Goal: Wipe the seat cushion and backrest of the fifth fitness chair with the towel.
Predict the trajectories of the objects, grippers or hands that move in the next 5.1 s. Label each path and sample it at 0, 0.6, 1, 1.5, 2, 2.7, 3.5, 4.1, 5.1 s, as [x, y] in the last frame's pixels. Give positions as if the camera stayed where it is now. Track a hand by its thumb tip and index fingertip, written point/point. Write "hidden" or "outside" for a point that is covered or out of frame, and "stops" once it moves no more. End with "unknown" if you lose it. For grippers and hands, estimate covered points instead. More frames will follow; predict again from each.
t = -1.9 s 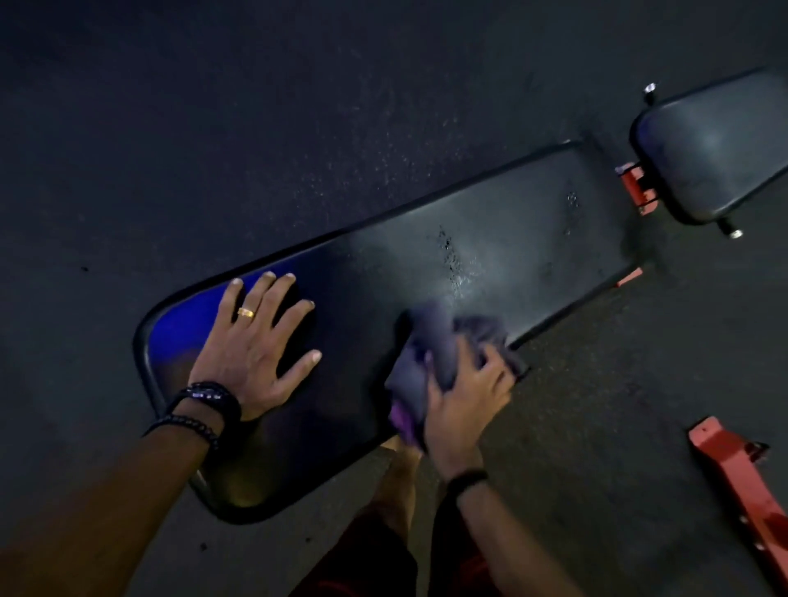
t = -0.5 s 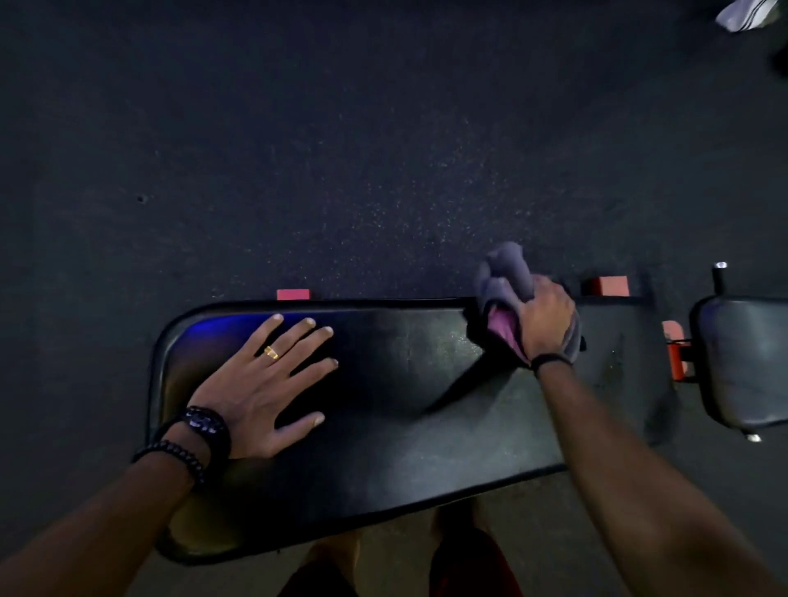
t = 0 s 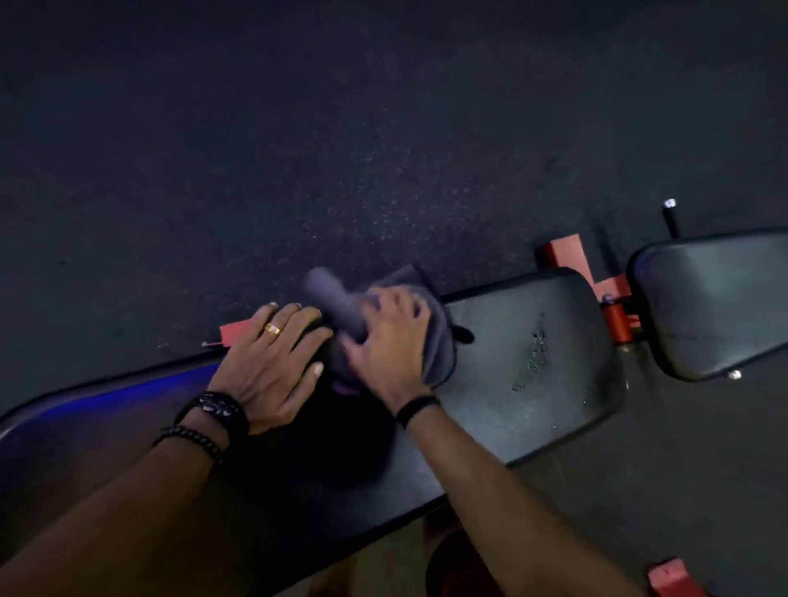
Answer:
gray and pink towel: [379, 326] [532, 351] [544, 393] [529, 365] [589, 389] [552, 410] [548, 312] [556, 349] [530, 284]
left hand: [316, 366]/[315, 335] [346, 370]/[338, 337] [347, 371]/[335, 339] [350, 373]/[350, 344] [456, 377]/[468, 343] stops
right hand: [345, 331]/[362, 313] [516, 339]/[534, 333] [539, 367]/[560, 370] [502, 348]/[523, 337] [580, 380]/[606, 381] [553, 403]/[583, 399] [531, 312]/[547, 290] [541, 345]/[554, 324] [511, 280]/[516, 267]

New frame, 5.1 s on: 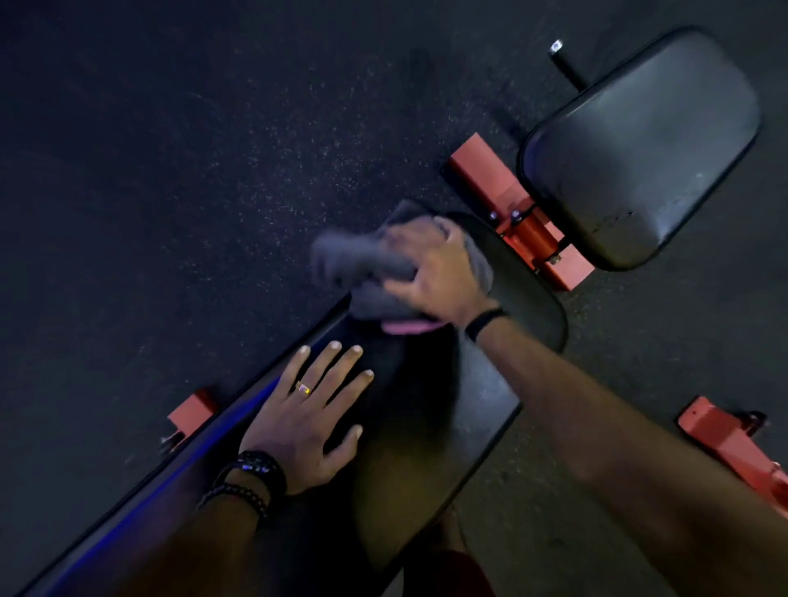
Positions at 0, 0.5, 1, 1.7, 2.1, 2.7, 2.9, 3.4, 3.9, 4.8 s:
gray and pink towel: [400, 268] [504, 253] [496, 267] [505, 399] [634, 591] outside outside outside outside outside
left hand: [355, 429]/[363, 371] [356, 429]/[364, 371] [356, 427]/[362, 370] [363, 435]/[365, 376] outside/[482, 493] unknown
right hand: [373, 279]/[378, 253] [472, 224]/[496, 219] [463, 254]/[490, 236] [505, 396]/[535, 378] [618, 590]/[629, 531] unknown

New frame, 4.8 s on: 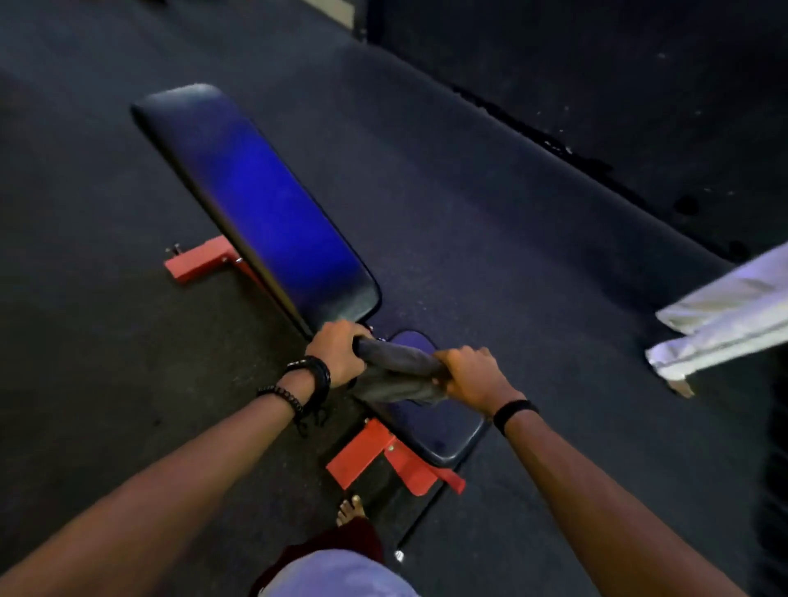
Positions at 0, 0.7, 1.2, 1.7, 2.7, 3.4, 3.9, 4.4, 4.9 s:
gray and pink towel: [398, 372] [410, 331] [431, 378] [377, 360] [361, 376] [395, 347] [418, 342] [414, 341] [418, 346]
left hand: [359, 362]/[374, 345] [388, 354]/[385, 335] [426, 404]/[407, 398] [368, 409]/[345, 409] [345, 396]/[326, 403] [359, 371]/[340, 372] [378, 369]/[359, 366] stops
right hand: [440, 376]/[433, 366] [449, 328]/[427, 321] [438, 376]/[426, 358] [350, 366]/[357, 354] [346, 390]/[340, 381] [380, 355]/[372, 343] [401, 333]/[405, 322] [402, 337]/[402, 325] [414, 346]/[413, 333]

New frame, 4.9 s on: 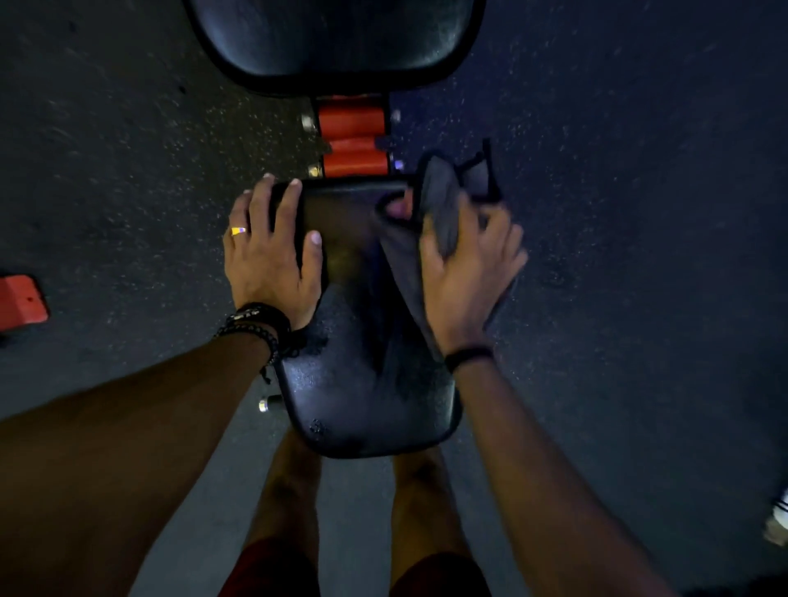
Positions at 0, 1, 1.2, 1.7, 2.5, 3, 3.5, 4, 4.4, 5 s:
gray and pink towel: [441, 240] [440, 196] [422, 309] [337, 402] [310, 357] [337, 358] [416, 245] [453, 227] [446, 248] [314, 185]
left hand: [311, 228]/[290, 185] [312, 228]/[289, 185] [312, 229]/[290, 184] [253, 229]/[234, 177] [150, 274]/[142, 224] [144, 266]/[139, 215] [269, 259]/[254, 209] [343, 252]/[315, 202] [342, 255]/[314, 204] [240, 260]/[199, 221]
right hand: [429, 235]/[457, 202] [425, 143]/[465, 130] [382, 317]/[436, 271] [300, 445]/[273, 432] [250, 391]/[243, 359] [293, 356]/[295, 323] [387, 214]/[415, 185] [463, 181]/[490, 186] [452, 204]/[489, 198] [214, 208]/[241, 184]

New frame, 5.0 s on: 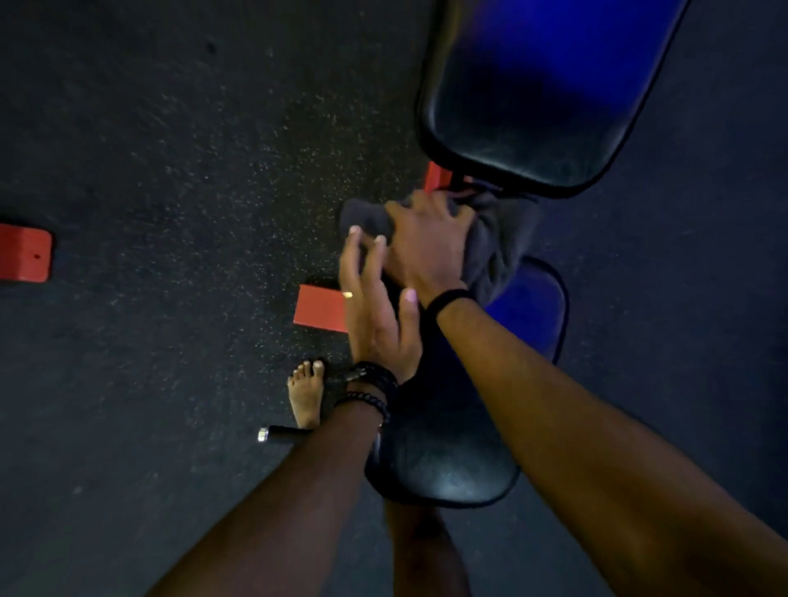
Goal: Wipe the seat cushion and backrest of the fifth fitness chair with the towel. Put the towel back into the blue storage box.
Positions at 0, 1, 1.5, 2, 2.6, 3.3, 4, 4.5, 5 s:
gray and pink towel: [462, 240] [436, 469] [447, 462] [562, 303] [611, 413] hidden hidden hidden hidden
left hand: [411, 280]/[382, 239] [424, 321]/[419, 277] [436, 324]/[431, 290] [442, 328]/[431, 290] [483, 412]/[456, 366] unknown
right hand: [372, 231]/[392, 220] [441, 519]/[415, 511] [436, 510]/[410, 499] [576, 280]/[582, 274] [669, 318]/[631, 353] unknown

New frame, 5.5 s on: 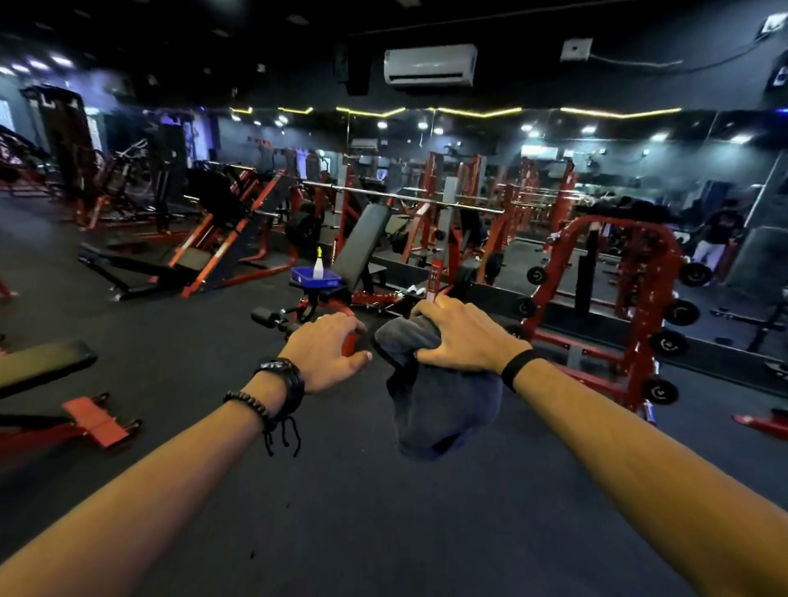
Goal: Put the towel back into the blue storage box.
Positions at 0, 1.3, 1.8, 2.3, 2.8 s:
gray and pink towel: [441, 385] [385, 259] [368, 244] [348, 249] [332, 250]
left hand: [373, 352]/[363, 329] [362, 248]/[357, 243] [350, 241]/[344, 238] [332, 242]/[327, 238] [318, 245]/[314, 245]
right hand: [414, 352]/[416, 316] [376, 250]/[375, 241] [361, 238]/[360, 229] [342, 244]/[339, 238] [328, 247]/[325, 243]

